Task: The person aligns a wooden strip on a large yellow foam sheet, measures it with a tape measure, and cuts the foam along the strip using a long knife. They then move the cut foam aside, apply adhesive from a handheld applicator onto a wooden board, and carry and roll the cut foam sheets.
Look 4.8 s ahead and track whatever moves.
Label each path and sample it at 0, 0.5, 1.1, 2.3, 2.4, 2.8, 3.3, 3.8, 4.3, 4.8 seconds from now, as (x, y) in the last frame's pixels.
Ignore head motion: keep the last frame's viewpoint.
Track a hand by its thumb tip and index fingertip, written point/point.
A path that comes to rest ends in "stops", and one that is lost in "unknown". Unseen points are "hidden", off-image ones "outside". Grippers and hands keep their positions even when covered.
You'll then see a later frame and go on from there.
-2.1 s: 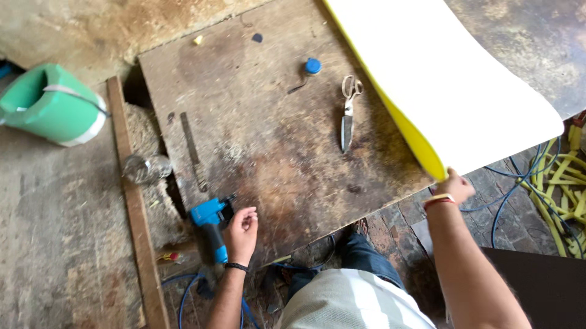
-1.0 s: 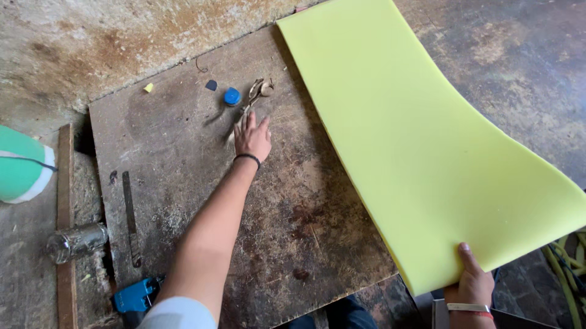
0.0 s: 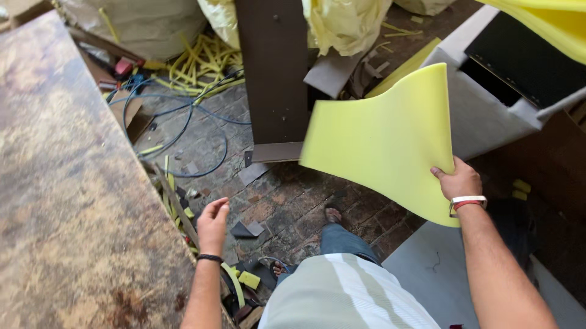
folded yellow foam sheet: (394, 142) (436, 153) outside stops
long wooden board with end panel: (275, 73) (275, 73) (275, 73) (275, 73) outside outside outside outside outside outside
left hand: (225, 204)/(225, 199) (295, 186)/(295, 182) (275, 160)/(274, 158) (253, 60)/(253, 63) (255, 55)/(254, 58) (249, 90)/(246, 92) (251, 87)/(248, 91) outside outside (202, 29)/(190, 35)
right hand: (432, 169)/(443, 156) (470, 148)/(468, 140) (354, 97)/(352, 90) outside outside outside outside outside outside outside

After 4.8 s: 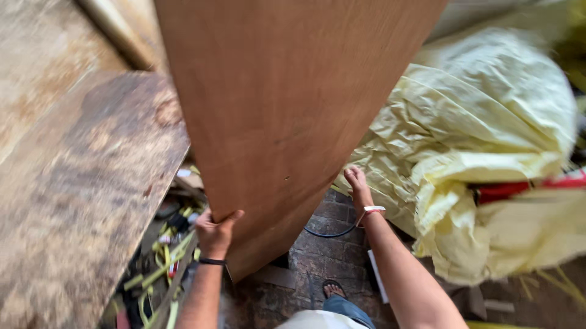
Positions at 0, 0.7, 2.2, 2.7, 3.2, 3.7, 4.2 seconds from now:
long wooden board with end panel: (288, 119) (16, 253) (101, 224) (133, 229) (79, 263) stops
left hand: (241, 210)/(231, 205) outside (106, 188)/(116, 190) (130, 203)/(144, 206) (116, 203)/(133, 210) (72, 284)/(82, 275) outside
right hand: (343, 167)/(345, 163) (214, 154)/(226, 168) (14, 127)/(44, 126) (55, 161)/(69, 159) (60, 173)/(61, 174) (40, 234)/(38, 238) outside

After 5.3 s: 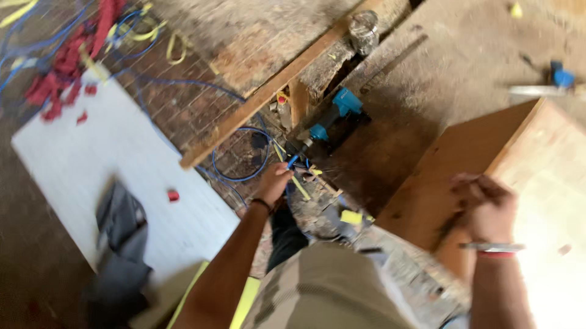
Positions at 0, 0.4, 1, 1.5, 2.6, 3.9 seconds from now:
blue pneumatic staple gun: (337, 117) (343, 130) (353, 130) (340, 131) (255, 44) (253, 35)
blue spray gun air hose: hidden hidden hidden hidden (295, 143) (311, 85)
left hand: (295, 168)/(290, 160) (310, 192)/(305, 193) (328, 224)/(339, 214) (277, 214)/(278, 214) outside (257, 114)/(258, 106)
right hand: (466, 180)/(459, 177) (478, 219)/(475, 219) (490, 192)/(485, 195) (321, 230)/(321, 225) (309, 155)/(308, 153) (336, 31)/(379, 7)

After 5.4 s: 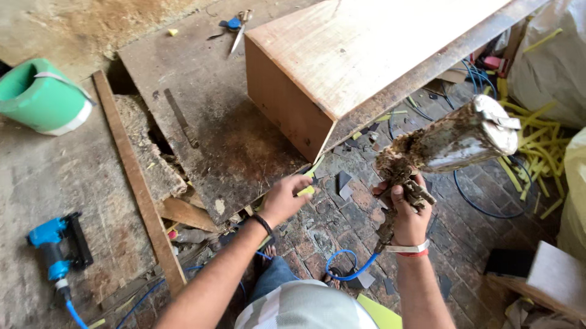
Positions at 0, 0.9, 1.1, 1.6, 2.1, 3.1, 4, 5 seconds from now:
long wooden board with end panel: (366, 50) (367, 66) (362, 68) (338, 80) stops
glue-crusted metal spray gun: (440, 151) (452, 200) (448, 213) (444, 226) (405, 233) (347, 136) (384, 210) (409, 154)
blue spray gun air hose: (353, 272) (305, 251) (314, 281) (308, 296) (295, 252) (252, 224) (286, 235) (268, 257)
left hand: (311, 195)/(310, 178) (363, 161)/(372, 147) (353, 144)/(366, 135) (288, 200)/(292, 196) (273, 179)/(278, 177) (247, 160)/(253, 157) (259, 170)/(264, 168) (269, 167)/(274, 166)
right hand: (396, 186)/(401, 170) (380, 209)/(396, 198) (376, 224)/(387, 215) (371, 236)/(381, 235) (344, 250)/(360, 247) (285, 166)/(297, 159) (331, 229)/(351, 222) (333, 186)/(340, 183)

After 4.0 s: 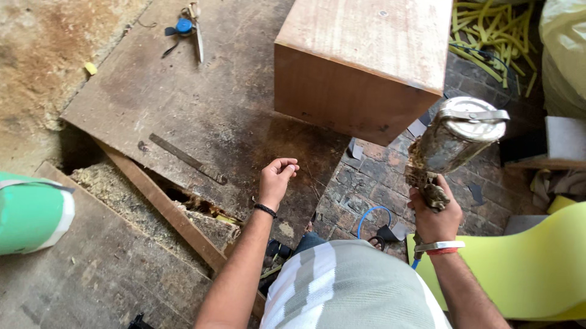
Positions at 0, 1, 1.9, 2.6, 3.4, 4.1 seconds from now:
glue-crusted metal spray gun: (449, 146) (503, 73) (547, 149) (472, 124) outside outside
blue spray gun air hose: (366, 217) (406, 250) (442, 290) (387, 259) (469, 142) (520, 170)
left hand: (293, 166)/(296, 162) (302, 159)/(306, 155) (316, 160)/(320, 156) (305, 166)/(308, 162) (428, 159)/(420, 171) (451, 161)/(429, 159)
right hand: (412, 189)/(426, 173) (434, 145)/(440, 138) (475, 193)/(487, 178) (414, 177)/(419, 170) outside (555, 27)/(544, 8)

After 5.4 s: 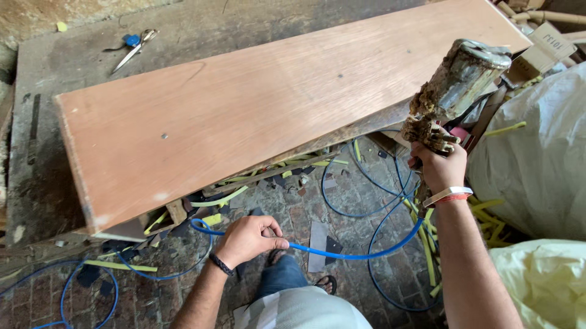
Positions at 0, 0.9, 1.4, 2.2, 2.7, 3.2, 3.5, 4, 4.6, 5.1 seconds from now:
glue-crusted metal spray gun: (449, 91) (537, 44) (544, 13) outside outside outside outside outside (109, 51) (176, 28)
blue spray gun air hose: (339, 256) (444, 159) (492, 120) (422, 103) (367, 124) (304, 138) (265, 141) (215, 158) (218, 209) (246, 196)
left hand: (286, 244)/(276, 237) (405, 152)/(392, 152) (456, 118)/(440, 119) (391, 123)/(380, 129) (335, 154)/(326, 161) (268, 173)/(257, 180) (230, 182)/(223, 190) (179, 215)/(172, 222) (156, 242)/(143, 246) (192, 212)/(179, 213)
right hand: (416, 144)/(417, 136) (507, 84)/(508, 81) (521, 49)/(521, 49) outside (353, 5)/(354, 5) (271, 21)/(271, 20) (213, 26)/(213, 25) (129, 33)/(131, 33) (159, 100)/(149, 91) (213, 88)/(206, 77)

